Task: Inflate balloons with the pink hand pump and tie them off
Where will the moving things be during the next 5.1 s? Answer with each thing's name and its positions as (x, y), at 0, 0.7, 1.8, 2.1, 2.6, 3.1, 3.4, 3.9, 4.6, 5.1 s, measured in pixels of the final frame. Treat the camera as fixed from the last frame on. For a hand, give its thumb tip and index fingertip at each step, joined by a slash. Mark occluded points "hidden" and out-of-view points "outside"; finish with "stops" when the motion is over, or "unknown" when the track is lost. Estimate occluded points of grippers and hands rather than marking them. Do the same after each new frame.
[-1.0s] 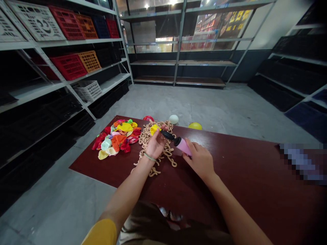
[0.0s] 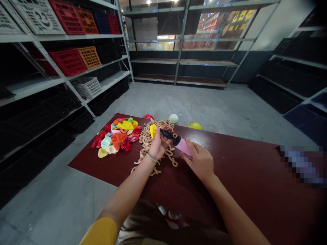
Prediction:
yellow balloon: (153, 130) (149, 131) (131, 127) (125, 125) (122, 129) (117, 126) (130, 122) (122, 128) (130, 121) (122, 127)
pink hand pump: (179, 142) (174, 145) (174, 143) (174, 146) (176, 144) (178, 144) (173, 145) (175, 144) (174, 144) (177, 144)
left hand: (158, 126)/(166, 125) (153, 127)/(158, 133) unknown
right hand: (185, 151)/(186, 139) (178, 155)/(182, 141) (188, 153)/(188, 144) (187, 154)/(188, 145) (188, 153)/(188, 143) (192, 150)/(192, 141) (185, 153)/(185, 143) (188, 152)/(188, 143) (186, 152)/(186, 144) (190, 151)/(191, 143)

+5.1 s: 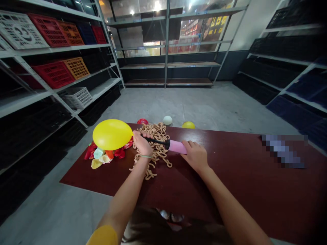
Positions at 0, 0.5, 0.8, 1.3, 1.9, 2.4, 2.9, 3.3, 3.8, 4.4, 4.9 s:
yellow balloon: (112, 135) (110, 136) (118, 129) (118, 129) (113, 131) (104, 129) (111, 130) (115, 127) (109, 133) (102, 136) (112, 131)
left hand: (135, 130)/(139, 134) (133, 130)/(138, 134) (143, 129)/(149, 135) (138, 128)/(145, 134) (138, 129)/(142, 136) (133, 127)/(136, 135) (135, 129)/(139, 136) (144, 129)/(149, 137) (138, 130)/(142, 137) (134, 130)/(139, 136) (141, 130)/(145, 137)

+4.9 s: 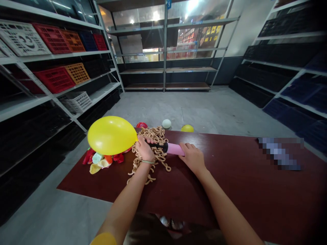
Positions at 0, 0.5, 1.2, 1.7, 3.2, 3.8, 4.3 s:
yellow balloon: (112, 135) (112, 135) (99, 138) (144, 112) (168, 121) (178, 127) (180, 124)
pink hand pump: (168, 148) (164, 149) (175, 143) (169, 153) (170, 155) stops
left hand: (140, 134)/(144, 141) (141, 135)/(146, 142) (127, 131)/(133, 137) (152, 136)/(150, 145) unknown
right hand: (181, 154)/(180, 145) (174, 156)/(174, 145) (186, 151)/(185, 139) (183, 157)/(178, 146) (162, 143)/(149, 139) (169, 145)/(161, 139) (168, 140)/(161, 134)

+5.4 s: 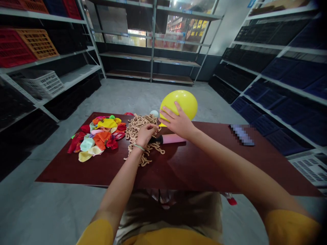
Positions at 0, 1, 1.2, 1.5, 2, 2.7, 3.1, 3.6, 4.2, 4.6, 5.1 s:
yellow balloon: (179, 108) (181, 118) (178, 117) (177, 118) (181, 121) (175, 116) (172, 114) (153, 102) (152, 100) (173, 111) (158, 108)
short tan cord: hidden (163, 143) (166, 137) (177, 130) (161, 110) (157, 118) (156, 118) (156, 122) (154, 122) (152, 124) (156, 123)
left hand: (161, 127)/(159, 129) (161, 128)/(160, 132) (162, 129)/(160, 132) (162, 129)/(161, 132) (163, 129)/(162, 132) (155, 124)/(156, 126) (152, 122)/(153, 125) (151, 123)/(152, 124) (151, 122)/(151, 125) (153, 124)/(153, 126) (153, 124)/(152, 126)
right hand: (167, 124)/(157, 120) (171, 144)/(171, 144) (176, 134)/(176, 134) (180, 117)/(176, 115) (161, 92)/(164, 92) (158, 114)/(160, 115) (161, 113)/(159, 116) (162, 119)/(162, 123) (159, 117)/(157, 120) (154, 124)/(153, 128) (159, 119)/(158, 122)

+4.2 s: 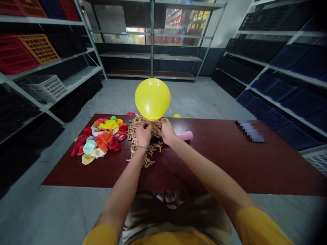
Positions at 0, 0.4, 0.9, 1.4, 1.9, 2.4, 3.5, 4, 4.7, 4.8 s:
yellow balloon: (153, 99) (175, 109) (160, 106) (178, 116) (157, 110) (164, 122) (164, 123) (170, 124) (172, 123) (174, 123)
left hand: (152, 122)/(152, 124) (155, 123)/(154, 126) (155, 124)/(154, 126) (153, 122)/(151, 126) (155, 123)/(154, 126) (154, 123)/(150, 127) (147, 119)/(146, 122) (155, 122)/(155, 118) (162, 125)/(162, 129) (164, 126)/(164, 131)
right hand: (161, 116)/(159, 119) (155, 124)/(155, 128) (161, 118)/(160, 121) (155, 123)/(154, 128) (161, 105)/(159, 108) (153, 103)/(149, 106) (150, 103)/(148, 106) (152, 106)/(150, 110) (150, 121)/(147, 119) (150, 121)/(148, 119)

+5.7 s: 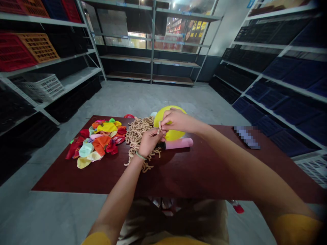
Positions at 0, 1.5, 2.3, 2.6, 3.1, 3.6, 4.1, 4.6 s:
yellow balloon: (171, 124) (173, 120) (165, 120) (163, 118) (165, 119) (168, 119) (173, 111) (163, 86)
short tan cord: (160, 128) (160, 131) (161, 129) (161, 128) (161, 129) (164, 129) (168, 133) (165, 110)
left hand: (167, 132)/(166, 136) (163, 130)/(156, 130) (162, 129)/(159, 127) (158, 127)/(158, 126) (156, 126)/(156, 125) (159, 127)/(158, 126) (165, 131)/(163, 125) (156, 126)/(151, 116)
right hand: (162, 127)/(164, 131) (162, 129)/(164, 130) (162, 127)/(163, 129) (165, 127)/(165, 128) (169, 130)/(170, 129) (174, 129)/(177, 124) (182, 119)/(189, 112) (185, 113)/(188, 109)

